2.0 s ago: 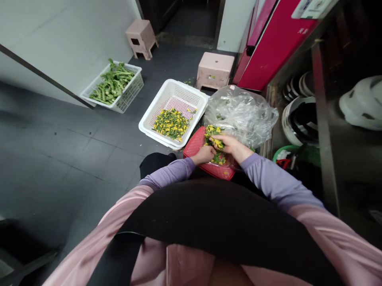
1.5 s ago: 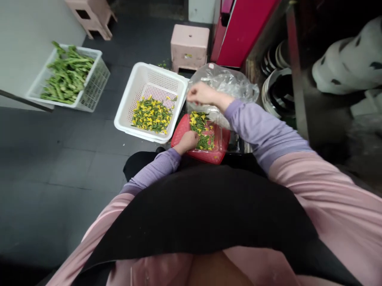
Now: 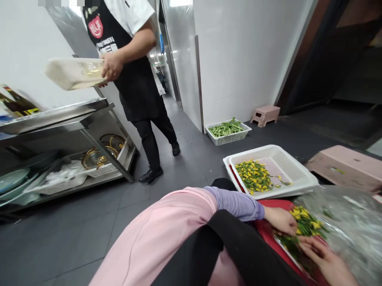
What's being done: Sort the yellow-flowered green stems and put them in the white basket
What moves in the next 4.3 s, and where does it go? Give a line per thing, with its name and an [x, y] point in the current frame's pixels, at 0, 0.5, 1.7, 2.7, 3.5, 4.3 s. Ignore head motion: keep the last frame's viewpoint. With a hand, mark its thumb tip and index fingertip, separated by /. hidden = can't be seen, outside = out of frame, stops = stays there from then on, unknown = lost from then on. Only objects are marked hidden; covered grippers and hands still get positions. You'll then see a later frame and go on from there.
bunch of yellow-flowered green stems: hidden [336, 257] [326, 237] [324, 241] [324, 237] hidden
left hand: [295, 240]/[289, 235] [298, 213]/[298, 220] [315, 241]/[308, 241] [312, 220]/[312, 225] [301, 235]/[311, 243] [302, 228]/[311, 234]
right hand: [300, 243]/[299, 240] [333, 249]/[337, 249] [314, 233]/[323, 245] [298, 232]/[298, 232] [322, 233]/[335, 247] unknown

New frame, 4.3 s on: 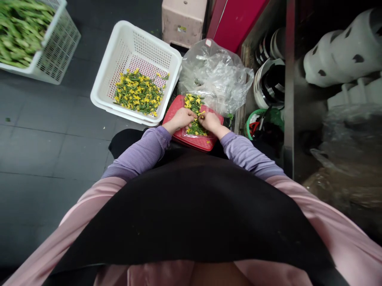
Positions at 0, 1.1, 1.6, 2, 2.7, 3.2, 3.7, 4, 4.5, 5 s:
bunch of yellow-flowered green stems: hidden [212, 119] [200, 115] [204, 117] [206, 120] [202, 118] [201, 118] [204, 119] [206, 121] [214, 123]
left hand: [194, 120]/[198, 119] [194, 127]/[199, 126] [190, 118]/[194, 121] [190, 118]/[194, 120] [197, 120]/[199, 124] [193, 113]/[195, 115] [192, 114]/[194, 117] [192, 119]/[195, 119] [198, 120]/[202, 120] [190, 112]/[193, 112]

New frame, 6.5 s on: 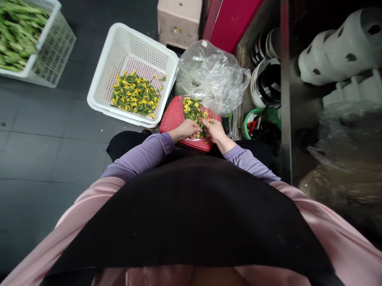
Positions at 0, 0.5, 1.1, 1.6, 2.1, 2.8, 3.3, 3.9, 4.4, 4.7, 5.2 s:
bunch of yellow-flowered green stems: [209, 122] [207, 118] [205, 114] [207, 126] [202, 111] [205, 111] [208, 119] [207, 120] [209, 125] [209, 127] [209, 122]
left hand: [201, 130]/[200, 134] [199, 132]/[200, 133] [197, 129]/[200, 131] [201, 127]/[199, 130] [194, 131]/[199, 131] [196, 125]/[198, 125] [200, 122]/[197, 118] [199, 124]/[199, 123] [201, 124]/[199, 123] [199, 118]/[197, 118] [198, 119]/[198, 118]

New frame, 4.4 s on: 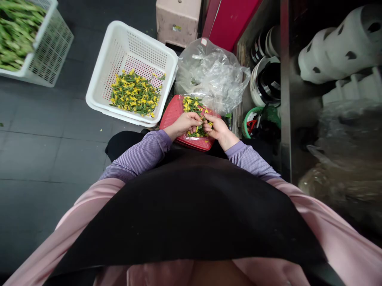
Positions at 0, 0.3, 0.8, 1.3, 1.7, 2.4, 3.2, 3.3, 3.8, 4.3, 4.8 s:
bunch of yellow-flowered green stems: [209, 124] [209, 126] [209, 121] [206, 128] [218, 120] [201, 115] [216, 122] [215, 121] [220, 114] [209, 114] [206, 114]
left hand: [202, 124]/[199, 122] [199, 117]/[198, 117] [198, 118]/[198, 118] [200, 127]/[198, 123] [195, 134]/[200, 130] [194, 133]/[200, 133] [186, 117]/[189, 117] [192, 121]/[192, 121] [198, 118]/[196, 117] [205, 114]/[201, 115] [198, 115]/[198, 116]
right hand: [200, 113]/[205, 118] [201, 117]/[204, 120] [199, 119]/[203, 119] [199, 124]/[202, 123] [217, 112]/[216, 113] [202, 115]/[200, 114] [209, 114]/[212, 115] [209, 112]/[209, 112] [210, 104]/[213, 104] [199, 118]/[204, 118] [200, 118]/[201, 115]

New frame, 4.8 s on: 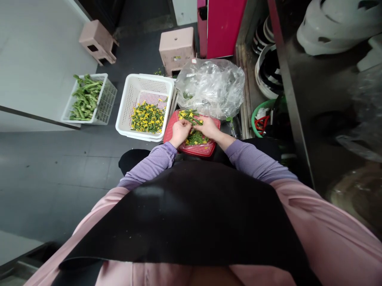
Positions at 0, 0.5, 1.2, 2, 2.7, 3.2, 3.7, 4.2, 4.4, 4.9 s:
bunch of yellow-flowered green stems: [198, 122] [199, 122] [201, 119] [212, 118] [209, 121] [206, 124] [204, 127] [210, 123] stops
right hand: [193, 128]/[194, 124] [194, 125]/[193, 121] [194, 124]/[195, 121] [200, 108]/[205, 110] [200, 114]/[203, 115] [197, 120]/[199, 120] [192, 123]/[197, 122] [196, 120]/[202, 118] stops

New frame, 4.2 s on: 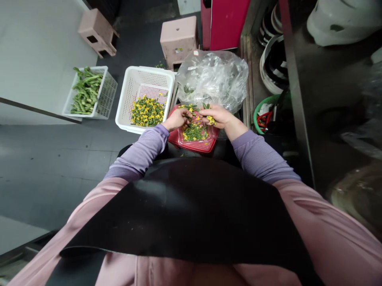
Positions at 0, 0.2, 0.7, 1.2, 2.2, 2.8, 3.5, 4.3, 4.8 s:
bunch of yellow-flowered green stems: [209, 118] [210, 117] [208, 118] [204, 120] [207, 118] [206, 118] [212, 113] [206, 118] [216, 109]
left hand: [190, 118]/[192, 119] [188, 124]/[190, 124] [192, 119]/[191, 121] [198, 117]/[194, 119] [191, 116]/[190, 119] [198, 114]/[202, 106] [199, 125]/[201, 124] [199, 115]/[198, 109] [202, 97]/[204, 89]
right hand: [196, 115]/[201, 113] [198, 114]/[200, 111] [196, 114]/[199, 112] [193, 115]/[198, 113] [198, 112]/[199, 112] [196, 109]/[198, 109] [203, 102]/[204, 103] [195, 110]/[198, 110] [205, 94]/[208, 98]

